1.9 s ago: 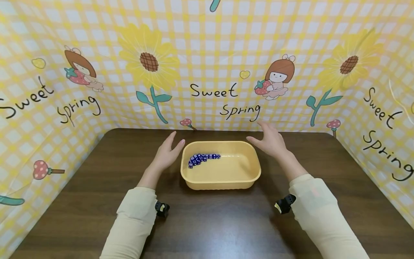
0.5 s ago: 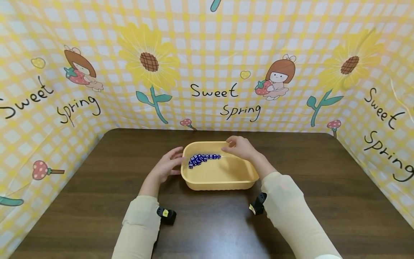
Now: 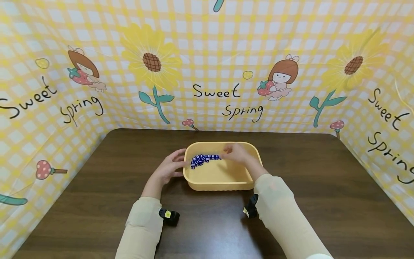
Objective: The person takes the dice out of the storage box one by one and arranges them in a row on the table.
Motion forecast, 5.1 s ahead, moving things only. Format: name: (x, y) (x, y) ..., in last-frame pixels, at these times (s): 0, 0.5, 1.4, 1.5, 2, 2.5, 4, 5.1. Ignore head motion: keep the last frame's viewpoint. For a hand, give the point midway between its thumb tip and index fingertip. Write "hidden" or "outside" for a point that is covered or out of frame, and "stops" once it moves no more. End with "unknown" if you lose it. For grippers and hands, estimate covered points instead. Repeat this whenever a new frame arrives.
small blue die with white pips: (220, 157) hidden hidden hidden (220, 157) (220, 156) (219, 148) (230, 136)
right hand: (213, 152) (214, 155) (215, 157) (215, 157) (214, 157) (215, 157) (212, 148) (223, 137)

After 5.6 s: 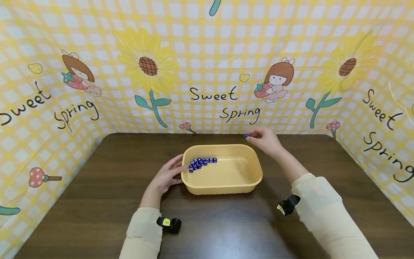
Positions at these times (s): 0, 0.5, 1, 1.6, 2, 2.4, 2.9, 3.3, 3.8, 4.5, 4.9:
small blue die with white pips: (246, 135) (261, 137) (268, 148) (267, 161) (265, 167) stops
right hand: (239, 137) (254, 139) (260, 149) (259, 161) (257, 167) (257, 168) (256, 169) (256, 168) (264, 167) (271, 149) (269, 139)

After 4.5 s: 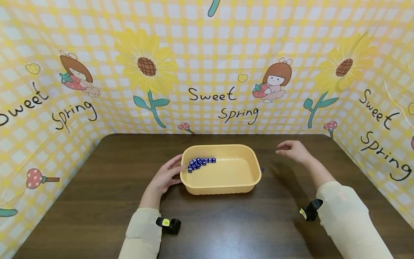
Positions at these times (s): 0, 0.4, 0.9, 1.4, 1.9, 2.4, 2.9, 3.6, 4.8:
right hand: (269, 149) (268, 139) (257, 131) (244, 130) (229, 132) (216, 139) (208, 149) (205, 157) (207, 162)

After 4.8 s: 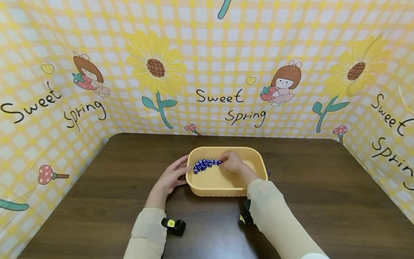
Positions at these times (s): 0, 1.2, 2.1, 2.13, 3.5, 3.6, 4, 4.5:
blue die with white pips: (219, 163) (219, 161) (231, 146) (231, 146) (276, 151) (276, 152) (276, 162) (274, 170)
right hand: (213, 164) (210, 162) (223, 148) (224, 147) (268, 151) (269, 153) (269, 162) (268, 170)

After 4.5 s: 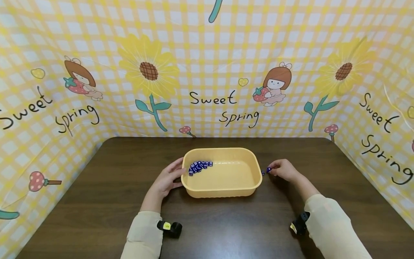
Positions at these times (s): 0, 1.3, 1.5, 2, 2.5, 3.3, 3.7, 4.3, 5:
right hand: (262, 170) (260, 172) (260, 172) (263, 171) (270, 165) (270, 144) (263, 136) (245, 135) (225, 139)

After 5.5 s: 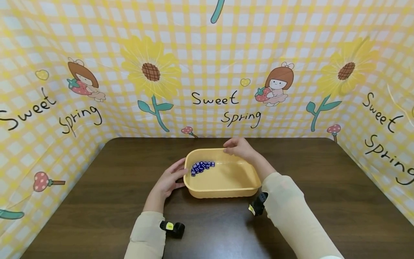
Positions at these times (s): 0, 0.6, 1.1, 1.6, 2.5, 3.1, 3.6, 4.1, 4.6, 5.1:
blue die with white pips: (213, 164) (213, 164) (213, 164) (213, 164) (214, 165) (214, 160) (226, 147) (251, 144) (269, 153) (275, 165)
right hand: (217, 148) (207, 158) (205, 162) (205, 165) (207, 166) (207, 160) (220, 148) (243, 145) (262, 154) (267, 165)

